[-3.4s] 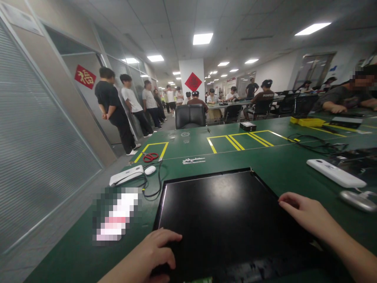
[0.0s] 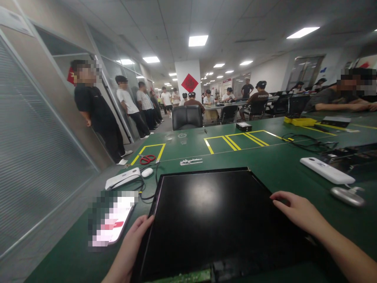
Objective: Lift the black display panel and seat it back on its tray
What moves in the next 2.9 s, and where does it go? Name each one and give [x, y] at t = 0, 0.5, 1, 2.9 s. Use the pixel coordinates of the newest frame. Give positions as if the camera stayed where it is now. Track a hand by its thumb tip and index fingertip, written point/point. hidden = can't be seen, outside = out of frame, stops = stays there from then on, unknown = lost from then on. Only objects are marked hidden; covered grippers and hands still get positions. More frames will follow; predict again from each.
black display panel: [215, 211] [217, 212] [218, 213] [223, 198]
left hand: [157, 215]/[149, 222] [160, 220]/[148, 207] [161, 221]/[162, 212] [151, 214]/[154, 203]
right hand: [274, 200]/[270, 201] [273, 200]/[269, 201] [274, 200]/[269, 201] [297, 190]/[286, 199]

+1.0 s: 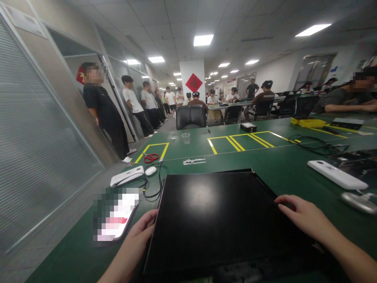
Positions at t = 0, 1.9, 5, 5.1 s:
black display panel: [221, 214] [227, 199] hidden hidden
left hand: [165, 220]/[166, 211] [155, 212]/[157, 201] [169, 240]/[178, 236] [170, 240]/[178, 236]
right hand: [279, 204]/[274, 204] [305, 194]/[293, 202] unknown

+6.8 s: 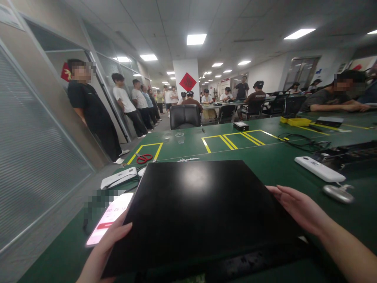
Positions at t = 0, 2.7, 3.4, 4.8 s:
black display panel: [199, 206] [201, 209] [201, 209] [205, 212]
left hand: [135, 218]/[140, 201] [148, 218]/[146, 199] [148, 219]/[145, 199] [160, 220]/[152, 200]

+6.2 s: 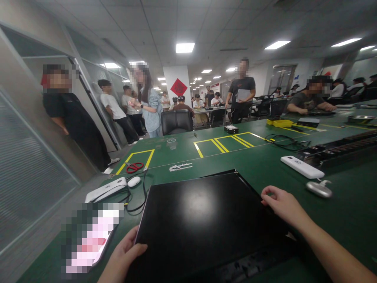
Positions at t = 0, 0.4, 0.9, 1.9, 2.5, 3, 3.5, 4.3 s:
left hand: [152, 241]/[150, 223] [153, 241]/[152, 223] [153, 241]/[147, 220] [143, 228]/[143, 219] [142, 234]/[141, 221] [142, 231]/[141, 227] [148, 240]/[146, 231] [147, 245]/[148, 230]

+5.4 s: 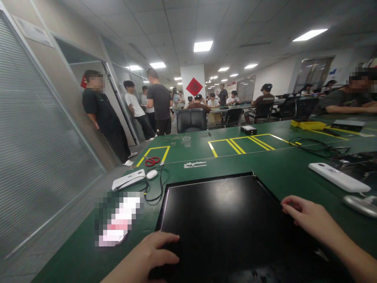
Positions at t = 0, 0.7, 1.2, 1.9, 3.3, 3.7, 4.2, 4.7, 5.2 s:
left hand: outside/[178, 264] outside/[180, 276] [157, 277]/[181, 271] [159, 250]/[172, 234] [155, 222]/[144, 235] [160, 218]/[144, 230] [159, 216]/[147, 224] [166, 224]/[164, 211] [160, 227]/[167, 214]
right hand: [282, 204]/[281, 208] [282, 204]/[281, 209] [282, 206]/[280, 209] [281, 205]/[280, 208] [286, 211]/[278, 207] stops

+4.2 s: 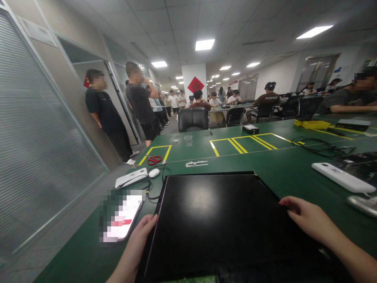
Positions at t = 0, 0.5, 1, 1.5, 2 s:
left hand: [162, 213]/[151, 221] [169, 221]/[167, 209] [164, 224]/[170, 211] [164, 222]/[169, 211] [167, 223]/[171, 215]

